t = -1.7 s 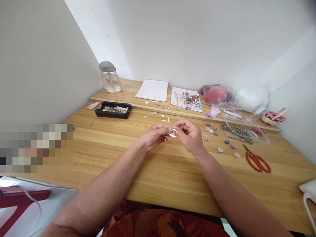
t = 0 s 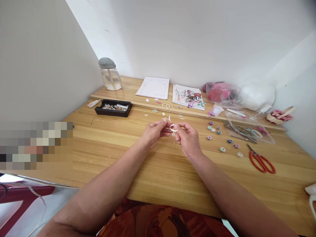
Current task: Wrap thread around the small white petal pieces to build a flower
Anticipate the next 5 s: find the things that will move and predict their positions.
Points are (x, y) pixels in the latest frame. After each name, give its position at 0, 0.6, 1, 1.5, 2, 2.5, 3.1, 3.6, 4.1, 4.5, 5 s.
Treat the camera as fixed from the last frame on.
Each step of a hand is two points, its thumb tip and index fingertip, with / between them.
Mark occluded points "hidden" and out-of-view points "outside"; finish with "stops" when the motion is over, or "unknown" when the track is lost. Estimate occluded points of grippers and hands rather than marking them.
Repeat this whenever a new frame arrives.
left hand: (169, 120)/(172, 125) (172, 123)/(172, 125) (173, 124)/(173, 126) (170, 121)/(172, 126) (170, 122)/(171, 127) (170, 122)/(171, 127) (170, 121)/(171, 127) (169, 121)/(171, 127) (172, 124)/(172, 128) stops

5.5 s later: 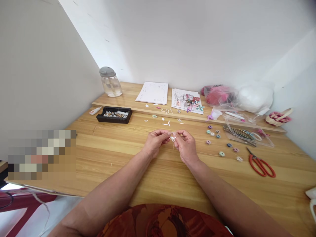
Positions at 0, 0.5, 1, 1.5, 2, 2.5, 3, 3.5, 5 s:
right hand: (173, 132)/(176, 136) (172, 133)/(174, 136) (173, 132)/(175, 136) (169, 135)/(171, 136) (170, 134)/(171, 137) (168, 136)/(169, 138) (169, 139)/(168, 141) (176, 132)/(176, 134) (173, 136)/(172, 137)

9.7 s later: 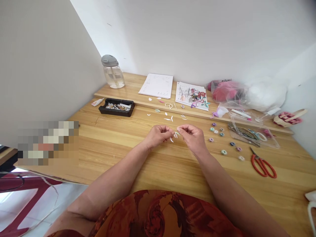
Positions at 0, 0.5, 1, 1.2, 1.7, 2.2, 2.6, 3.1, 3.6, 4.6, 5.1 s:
right hand: (178, 129)/(178, 130) (171, 134)/(171, 135) (176, 131)/(177, 132) (171, 134)/(173, 137) (178, 129)/(178, 130) (171, 135)/(171, 136) (177, 129)/(177, 130) (174, 133)/(174, 135) (173, 132)/(175, 134) (171, 132)/(173, 135) (175, 132)/(174, 134)

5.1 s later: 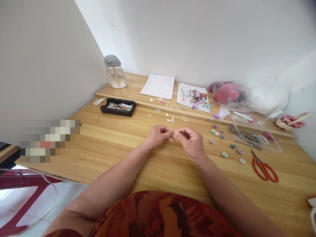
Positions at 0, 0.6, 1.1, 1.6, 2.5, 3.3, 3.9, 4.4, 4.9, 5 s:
right hand: (176, 133)/(175, 135) (172, 134)/(174, 137) (178, 131)/(178, 133) (170, 136)/(171, 138) (170, 136)/(171, 138) (172, 134)/(173, 136) (178, 130)/(179, 132) (174, 135)/(173, 136) (173, 133)/(175, 136) (171, 135)/(173, 139)

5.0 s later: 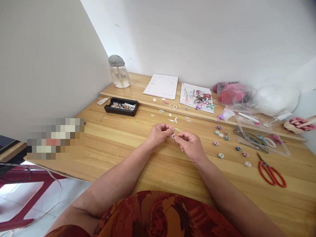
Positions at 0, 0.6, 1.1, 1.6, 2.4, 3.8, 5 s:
right hand: (174, 136)/(176, 139) (180, 132)/(181, 133) (177, 137)/(177, 138) (181, 134)/(182, 134) (178, 131)/(181, 134) stops

